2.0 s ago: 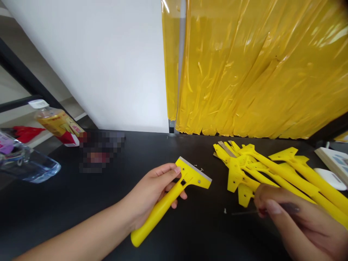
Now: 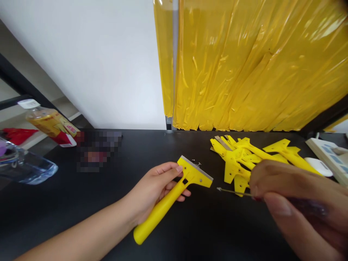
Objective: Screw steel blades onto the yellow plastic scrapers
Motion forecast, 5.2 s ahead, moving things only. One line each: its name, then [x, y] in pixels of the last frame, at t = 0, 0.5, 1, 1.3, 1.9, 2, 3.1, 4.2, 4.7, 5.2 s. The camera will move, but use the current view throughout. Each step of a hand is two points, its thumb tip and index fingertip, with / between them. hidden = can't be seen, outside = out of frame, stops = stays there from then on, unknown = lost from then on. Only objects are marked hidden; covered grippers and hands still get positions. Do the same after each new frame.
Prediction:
yellow scraper with steel blade: [173, 196] [173, 200] stops
small dark-handled screwdriver: [272, 199] [223, 173] [217, 176] [218, 184] [216, 187] [213, 185] [211, 186] [211, 183] stops
small silver screw: [219, 189] [187, 173] stops
left hand: [185, 168]/[186, 174] [189, 172]/[191, 177] [190, 173]/[192, 179] [190, 173]/[191, 181] [190, 175]/[191, 184] [190, 174]/[191, 183] [192, 179]/[188, 183] stops
right hand: [256, 195]/[250, 196] [218, 172]/[215, 175] [212, 176]/[210, 182] [208, 184]/[208, 191] [205, 187]/[205, 196] [205, 185]/[203, 193] [211, 193]/[201, 192] [213, 192]/[206, 190] [219, 195]/[211, 195] unknown

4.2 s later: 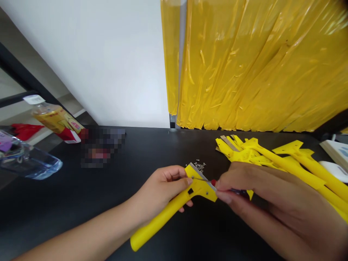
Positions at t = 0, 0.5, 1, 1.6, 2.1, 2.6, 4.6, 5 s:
yellow scraper with steel blade: [175, 205] [175, 204] [175, 203] [174, 204] [174, 204] [174, 203] [127, 153] [127, 153]
small dark-handled screwdriver: [220, 187] [217, 186] [219, 184] [221, 183] [214, 183] [218, 178] hidden hidden
yellow plastic scraper handle: hidden hidden hidden hidden hidden hidden [269, 183] [242, 187]
left hand: [196, 179]/[192, 185] [196, 179]/[192, 185] [196, 178]/[192, 185] [196, 179]/[192, 184] [197, 179]/[196, 183] [195, 178]/[195, 181] [181, 166]/[188, 152] [189, 179]/[200, 174]
right hand: [223, 197]/[215, 195] [230, 201]/[220, 201] unknown

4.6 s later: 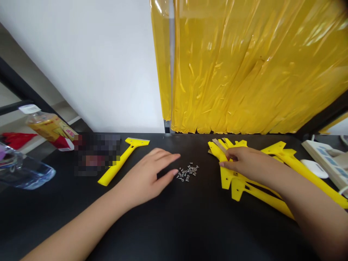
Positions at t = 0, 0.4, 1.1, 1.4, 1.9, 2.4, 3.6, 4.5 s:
small dark-handled screwdriver: hidden hidden [218, 157] [242, 148] [226, 151] [229, 150] hidden [211, 179]
yellow plastic scraper handle: [256, 183] [230, 187] [166, 198] [162, 191] [162, 199] [161, 200] [161, 197] [160, 216]
steel blade: [220, 146] [220, 146] [220, 146] [220, 146] [218, 146] [212, 148] [214, 148] [192, 182]
yellow plastic clamp plate: hidden hidden hidden hidden hidden [218, 148] [209, 204] [209, 204]
left hand: [174, 169]/[181, 156] [180, 181]/[191, 176] [182, 176]/[191, 177] [178, 169]/[181, 169] [184, 177]/[185, 178] [184, 178]/[184, 179] [180, 166]/[183, 173] [191, 187]/[191, 196]

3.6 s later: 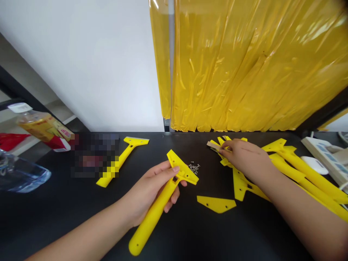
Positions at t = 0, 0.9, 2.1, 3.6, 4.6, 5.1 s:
small dark-handled screwdriver: hidden [215, 179] [211, 183] [208, 185] [219, 175] [207, 176]
yellow plastic scraper handle: [163, 199] [163, 218] [159, 222] [158, 221] [161, 217] [165, 219]
steel blade: [215, 146] [196, 182] [191, 183] [189, 184] [184, 177] [186, 183]
yellow plastic clamp plate: [216, 204] [216, 204] [216, 204] [216, 204] [201, 189] [193, 183]
left hand: [182, 166]/[185, 173] [194, 187]/[194, 197] [194, 186]/[191, 200] [192, 183]/[187, 198] [186, 177]/[187, 190] [184, 179]/[189, 191]
right hand: [223, 148]/[224, 150] [197, 180]/[207, 190] [194, 187]/[202, 195] [191, 187]/[199, 195] [197, 184]/[207, 190] [190, 179]/[193, 183]

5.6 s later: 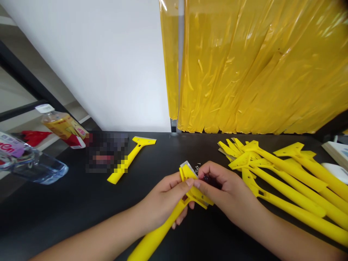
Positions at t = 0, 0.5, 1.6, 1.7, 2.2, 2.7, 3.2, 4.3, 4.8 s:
small dark-handled screwdriver: [210, 180] hidden hidden hidden hidden [220, 182] [223, 173] [225, 202] hidden
yellow plastic scraper handle: [171, 218] [170, 217] [169, 214] [169, 214] [168, 212] [163, 208] [162, 212] [180, 257] [175, 220]
steel blade: [193, 174] [193, 173] [197, 179] [197, 179] [194, 175] [190, 168] [189, 168] [232, 235] [204, 185]
yellow plastic clamp plate: [198, 186] [196, 186] [193, 185] [193, 185] [190, 180] [186, 175] [184, 175] [221, 239] [200, 194]
left hand: [195, 178]/[195, 191] [191, 175]/[194, 189] [193, 183]/[191, 189] [194, 183]/[192, 189] [192, 180]/[190, 185] [185, 173]/[184, 181] [185, 176]/[184, 186] outside/[220, 239] [203, 191]/[210, 215]
right hand: [195, 181]/[201, 185] [196, 178]/[200, 187] [197, 180]/[200, 186] [196, 180]/[200, 187] [200, 179]/[202, 186] [202, 191]/[206, 192] [204, 184]/[207, 182] [201, 216]/[217, 222] [208, 174]/[209, 182]

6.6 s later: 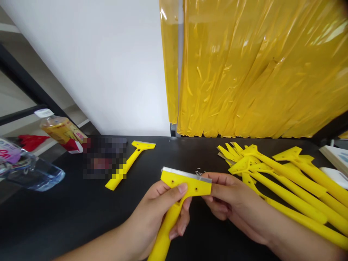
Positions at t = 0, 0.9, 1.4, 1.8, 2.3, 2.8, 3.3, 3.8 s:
small dark-handled screwdriver: hidden [215, 198] [212, 180] [216, 180] [225, 179] [233, 179] [223, 161] [221, 161]
yellow plastic scraper handle: [171, 218] [168, 218] [167, 216] [169, 215] [160, 209] stops
steel blade: [187, 174] [183, 170] [182, 172] [184, 170] [176, 163] stops
yellow plastic clamp plate: [185, 185] [182, 180] [181, 180] [183, 180] [175, 172] stops
left hand: [186, 182]/[188, 209] [184, 178]/[186, 201] [185, 179]/[187, 197] [188, 183]/[190, 199] [179, 174]/[179, 194] stops
right hand: [199, 187]/[207, 194] [203, 184]/[210, 194] [199, 183]/[208, 190] [200, 181]/[210, 189] [212, 166]/[205, 172] [211, 175]/[228, 189] [220, 148]/[223, 162] [219, 149]/[222, 162]

